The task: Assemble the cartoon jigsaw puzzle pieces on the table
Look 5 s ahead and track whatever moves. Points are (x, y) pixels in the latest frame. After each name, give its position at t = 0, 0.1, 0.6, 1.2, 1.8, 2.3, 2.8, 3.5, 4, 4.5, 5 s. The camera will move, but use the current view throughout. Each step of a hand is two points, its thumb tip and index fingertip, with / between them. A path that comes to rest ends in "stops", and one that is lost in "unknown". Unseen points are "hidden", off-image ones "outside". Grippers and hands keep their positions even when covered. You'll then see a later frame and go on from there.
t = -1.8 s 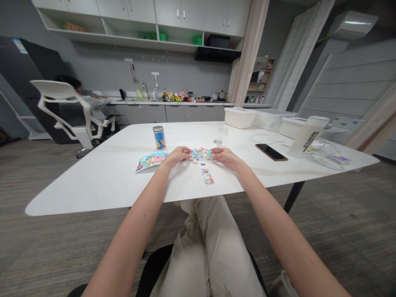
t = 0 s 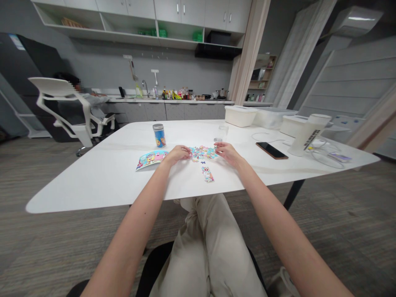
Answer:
right hand: (215, 152)/(215, 146) (216, 153)/(215, 147) (214, 156)/(213, 149) stops

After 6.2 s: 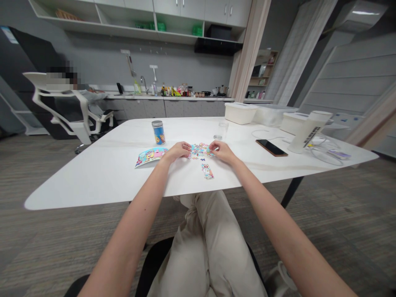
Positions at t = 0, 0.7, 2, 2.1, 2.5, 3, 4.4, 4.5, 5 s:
left hand: (191, 156)/(191, 149) (189, 157)/(191, 149) (202, 156)/(203, 152) stops
right hand: (212, 153)/(209, 150) (213, 154)/(208, 153) (204, 152)/(207, 151) (204, 152)/(207, 151) (204, 153)/(206, 152) (204, 154)/(205, 151) stops

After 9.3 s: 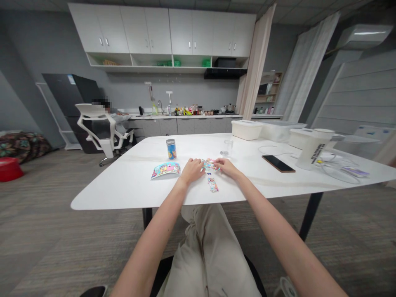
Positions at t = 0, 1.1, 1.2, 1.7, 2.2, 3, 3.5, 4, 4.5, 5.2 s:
left hand: (204, 169)/(202, 167) (191, 167)/(193, 170) (193, 167)/(194, 170) (193, 167)/(194, 168) (194, 169)/(196, 169) (193, 167)/(193, 166) (197, 167)/(194, 166) stops
right hand: (213, 165)/(212, 166) (227, 166)/(223, 164) (227, 167)/(223, 164) (223, 165)/(221, 166) (223, 166)/(220, 166) (223, 166)/(219, 164) (221, 167)/(218, 164) (220, 166)/(216, 163) (214, 167)/(211, 165) (215, 168)/(212, 167)

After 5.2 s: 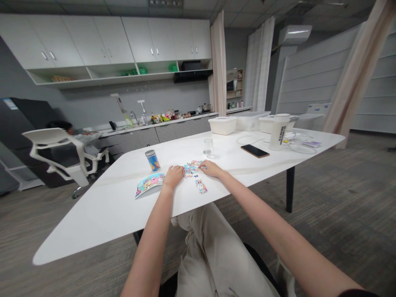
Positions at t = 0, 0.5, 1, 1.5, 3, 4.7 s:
left hand: (184, 170)/(184, 171) (183, 170)/(183, 172) (188, 172)/(189, 172) (190, 173)/(192, 170) (179, 172)/(183, 172) (182, 171)/(184, 171)
right hand: (201, 169)/(198, 169) (202, 168)/(198, 169) (196, 170)/(193, 171) (193, 170)/(189, 168) (204, 166)/(200, 168) (192, 167)/(189, 168)

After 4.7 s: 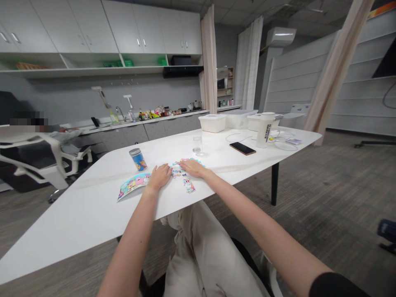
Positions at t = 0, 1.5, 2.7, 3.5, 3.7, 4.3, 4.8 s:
left hand: (170, 170)/(172, 170) (175, 171)/(175, 170) (179, 167)/(181, 167) (183, 174)/(178, 179) (183, 174)/(178, 179) (186, 179)/(178, 180) (185, 180)/(177, 179)
right hand: (181, 166)/(178, 167) (187, 168)/(183, 168) (182, 167)/(183, 166) (183, 165)/(181, 165) (184, 163)/(182, 164) (186, 169)/(184, 168) (187, 173)/(185, 174)

